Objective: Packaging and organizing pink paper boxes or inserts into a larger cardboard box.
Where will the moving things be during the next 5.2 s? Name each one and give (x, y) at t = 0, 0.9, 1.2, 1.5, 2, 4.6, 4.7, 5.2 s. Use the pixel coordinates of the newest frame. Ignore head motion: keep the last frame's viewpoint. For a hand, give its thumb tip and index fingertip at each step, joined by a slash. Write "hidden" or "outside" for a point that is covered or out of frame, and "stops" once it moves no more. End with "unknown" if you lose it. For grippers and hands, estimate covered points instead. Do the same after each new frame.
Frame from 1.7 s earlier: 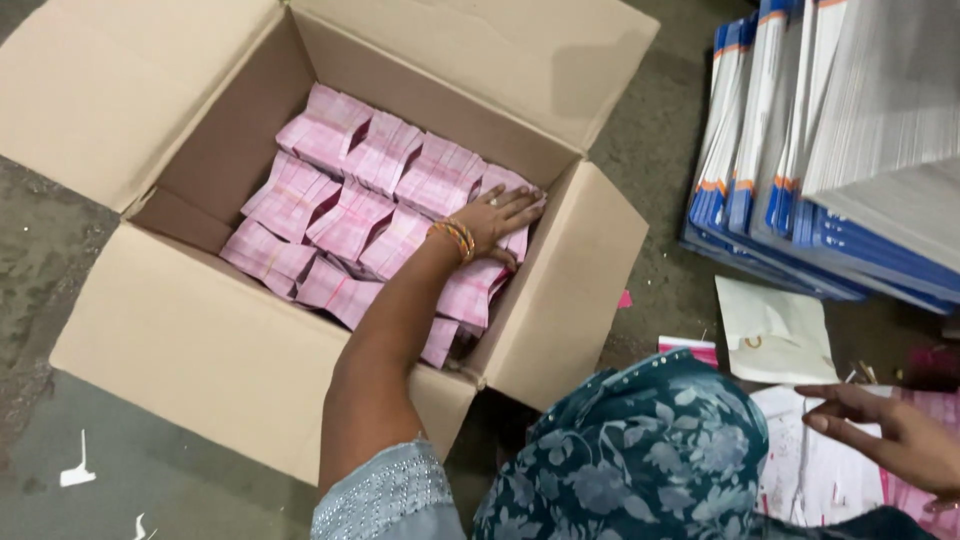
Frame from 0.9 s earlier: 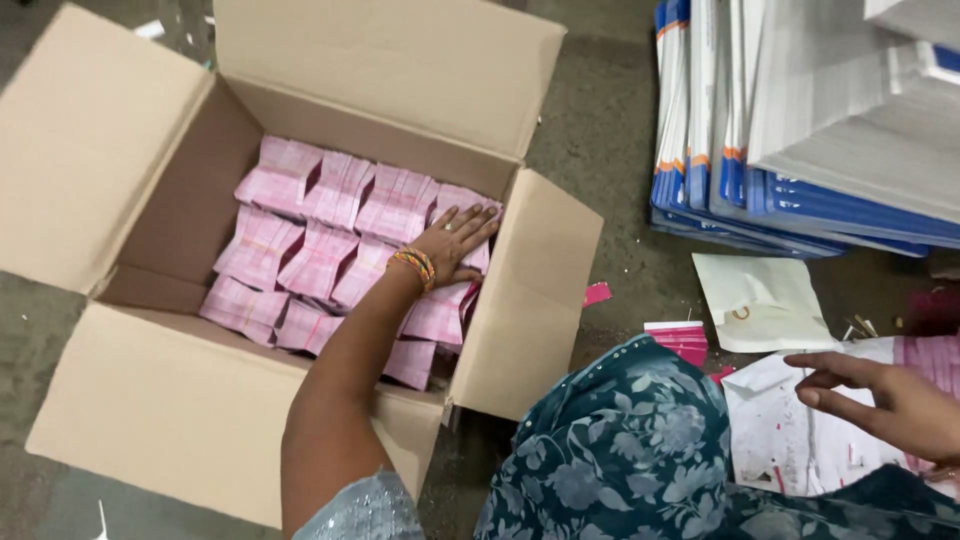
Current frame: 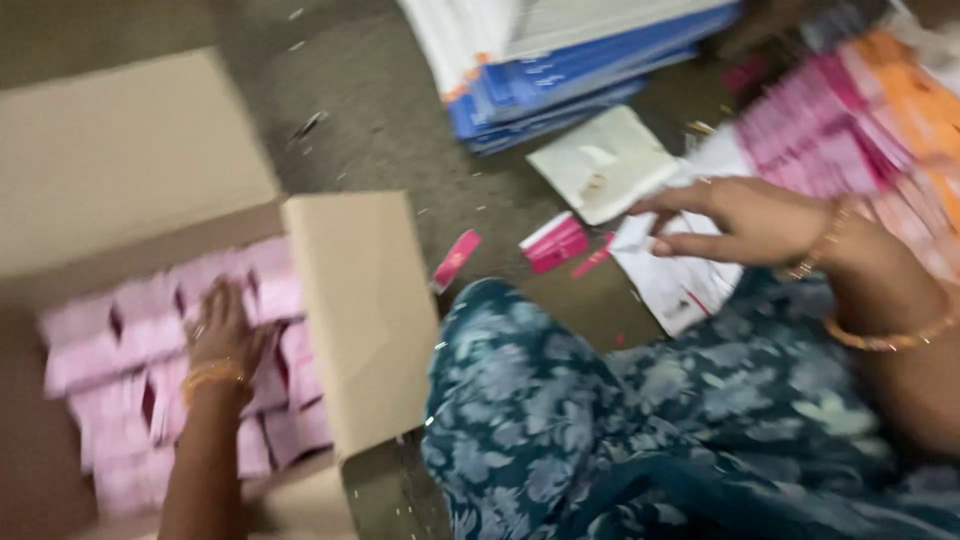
bundle of pink paper inserts: (554, 241) (554, 241) (559, 224) (556, 228) (575, 122) (777, 219) (787, 182) (767, 121)
single pink paper insert: hidden (782, 246) (782, 246) (782, 246) (782, 246) (786, 249) (796, 223) hidden
left hand: (277, 327)/(232, 281) (540, 224)/(517, 200) (549, 246)/(527, 215) (547, 247)/(530, 227) (571, 145)/(555, 152) unknown
right hand: (661, 253)/(628, 212) (683, 246)/(665, 204) (694, 237)/(676, 195) (694, 237)/(675, 195) (659, 141)/(676, 117) (766, 235)/(773, 233) (777, 208)/(776, 203) (739, 131)/(692, 145)

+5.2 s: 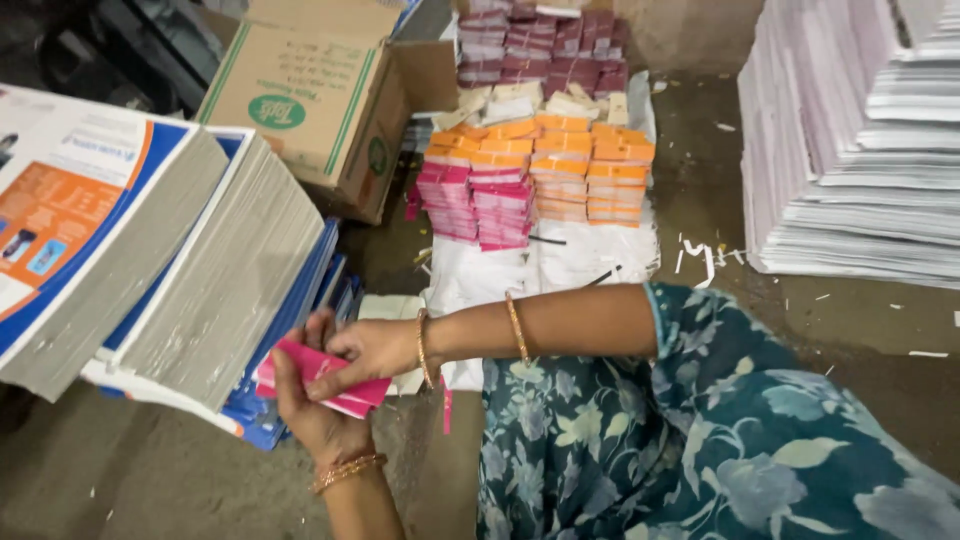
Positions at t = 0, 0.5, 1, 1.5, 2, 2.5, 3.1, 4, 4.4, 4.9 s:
bundle of pink paper inserts: (322, 378) (327, 392) (344, 383) (340, 382) (354, 383) (370, 379) (366, 411) (413, 430) (417, 413) (419, 405)
left hand: (280, 355)/(305, 325) (292, 364)/(302, 368) (320, 358)/(330, 354) (320, 357)/(328, 353) (340, 357)/(342, 359) (324, 344)/(375, 333) (346, 384)/(369, 357) (429, 407)/(415, 377) (412, 415)/(367, 413) (424, 405)/(375, 409)
right hand: (320, 390)/(333, 387) (516, 196)/(520, 206) (520, 177)/(532, 197) (508, 180)/(527, 191) (510, 189)/(516, 198) (420, 322)/(393, 303) (373, 398)/(341, 382) (427, 418)/(381, 407) (443, 407)/(405, 385) (451, 421)/(403, 377)

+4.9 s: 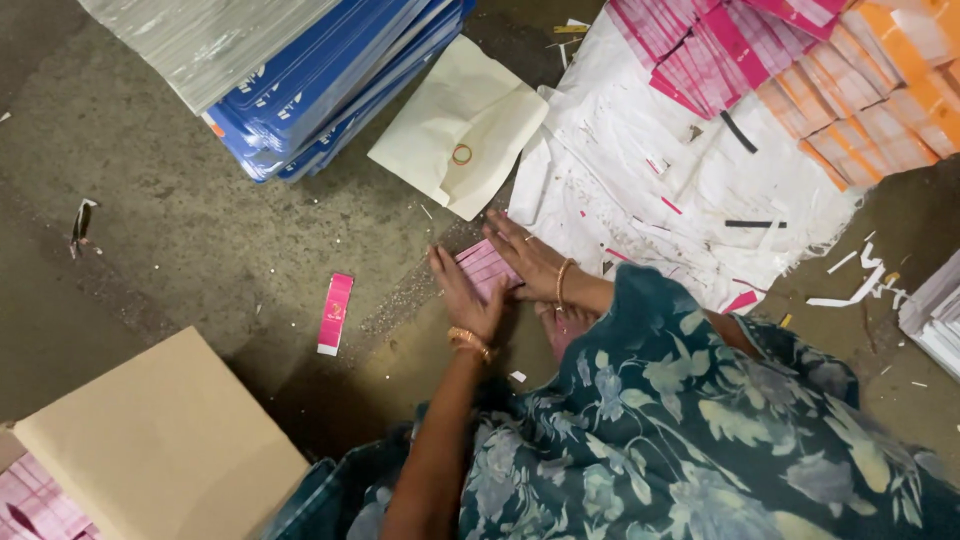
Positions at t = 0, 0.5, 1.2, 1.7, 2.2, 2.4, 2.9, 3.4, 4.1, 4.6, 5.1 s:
bundle of pink paper inserts: (487, 268) (495, 267) (504, 268) (507, 262) (503, 259) (507, 265) (508, 266) (509, 264) (461, 259) (464, 258) (478, 270)
small stack of pink paper inserts: hidden hidden hidden hidden hidden hidden (740, 37) (741, 34) (591, 223) (515, 303) hidden
left hand: (497, 276)/(436, 247) (510, 294)/(447, 250) (506, 298)/(466, 258) (509, 301)/(475, 257) (509, 292)/(477, 256) (509, 298)/(477, 258) (508, 296)/(479, 262) (508, 295)/(478, 263) (468, 290)/(431, 256) (470, 292)/(425, 254) (474, 282)/(433, 254)
right hand: (507, 298)/(485, 225) (522, 294)/(525, 209) (528, 289)/(515, 214) (493, 165)/(482, 159) (517, 151)/(516, 146) (668, 127)/(664, 122) (760, 56)/(753, 80) (770, 41)/(756, 64) (594, 244)/(589, 208) (535, 293)/(518, 283) (512, 292)/(498, 236)

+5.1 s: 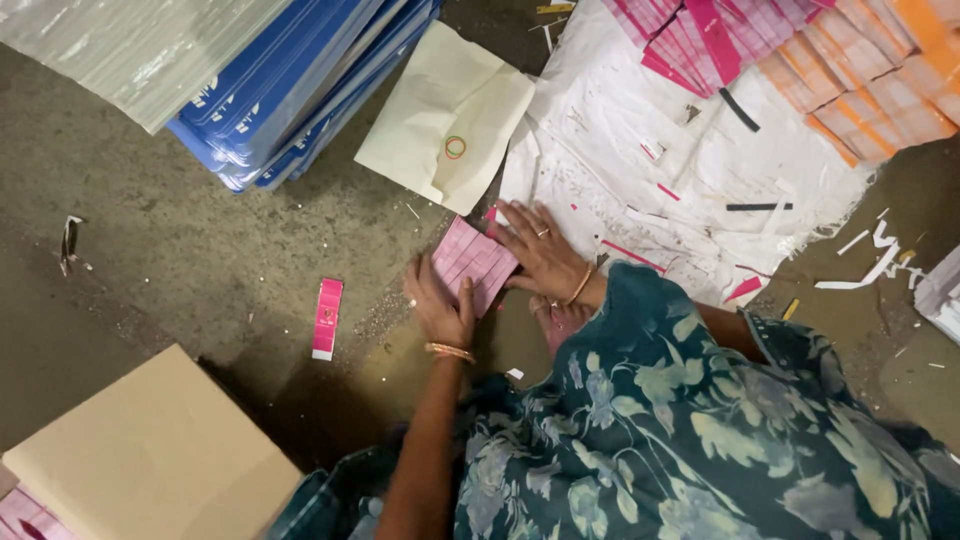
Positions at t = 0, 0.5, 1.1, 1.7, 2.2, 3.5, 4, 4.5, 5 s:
bundle of pink paper inserts: (473, 266) (474, 265) (480, 285) (482, 278) (482, 269) (462, 264) (449, 258) (531, 278) (505, 302)
yellowish rubber band: (454, 145) (454, 145) (454, 145) (454, 145) (454, 145) (484, 240) (523, 243) (536, 238) (555, 205)
left hand: (469, 277)/(426, 252) (466, 274)/(426, 257) (475, 279)/(440, 269) (507, 286)/(438, 251) (497, 299)/(439, 252) (456, 280)/(471, 246) (443, 290)/(461, 233) (544, 304)/(514, 250) (506, 336)/(519, 275)
right hand: (508, 285)/(490, 230) (505, 292)/(485, 216) (521, 292)/(448, 251) (500, 299)/(444, 242) (509, 283)/(464, 240) (493, 232)/(487, 233) (554, 226)/(549, 244) (565, 234)/(563, 239) (601, 163)/(594, 185)

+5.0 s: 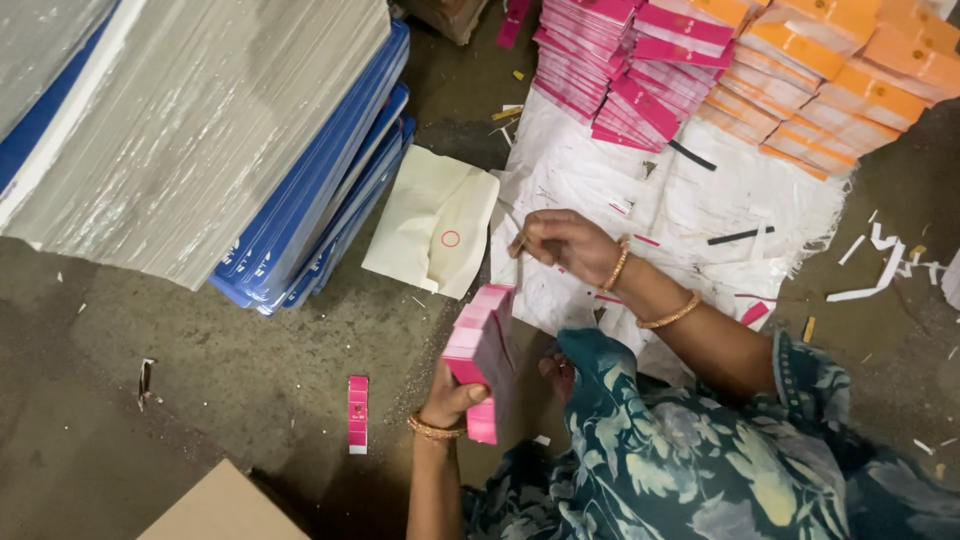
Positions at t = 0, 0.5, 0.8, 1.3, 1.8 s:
bundle of pink paper inserts: (480, 360) (509, 349) (467, 320) (430, 322) (511, 340)
yellowish rubber band: (518, 262) (495, 305) (468, 384) hidden hidden
left hand: (482, 392)/(492, 332) (524, 354)/(496, 321) (477, 322)/(472, 322) (472, 334)/(391, 317) (515, 373)/(488, 313)
right hand: (533, 226)/(534, 245) (500, 311)/(471, 302) (517, 387)/(483, 414) (522, 297)/(473, 273) (472, 314)/(466, 293)

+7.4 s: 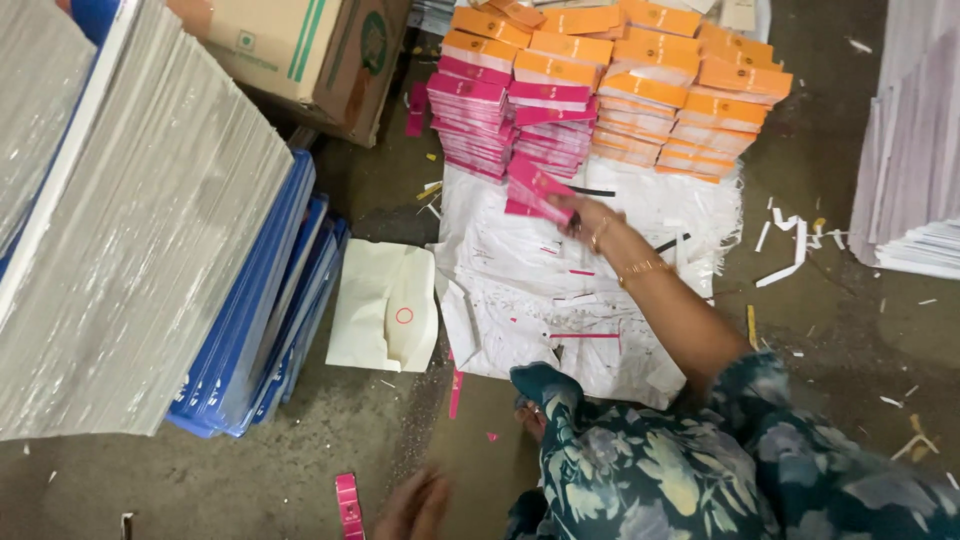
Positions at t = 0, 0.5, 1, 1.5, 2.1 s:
stack of pink paper inserts: (540, 192) (421, 378) (428, 419) (417, 421) (444, 405)
left hand: (457, 474)/(449, 456) (428, 384)/(419, 384) (447, 439)/(393, 422) (448, 430)/(387, 420) (456, 428)/(415, 417)
right hand: (549, 199)/(547, 202) (455, 401)/(449, 394) (470, 413)/(453, 387) (450, 437)/(399, 398) (419, 342)/(397, 331)

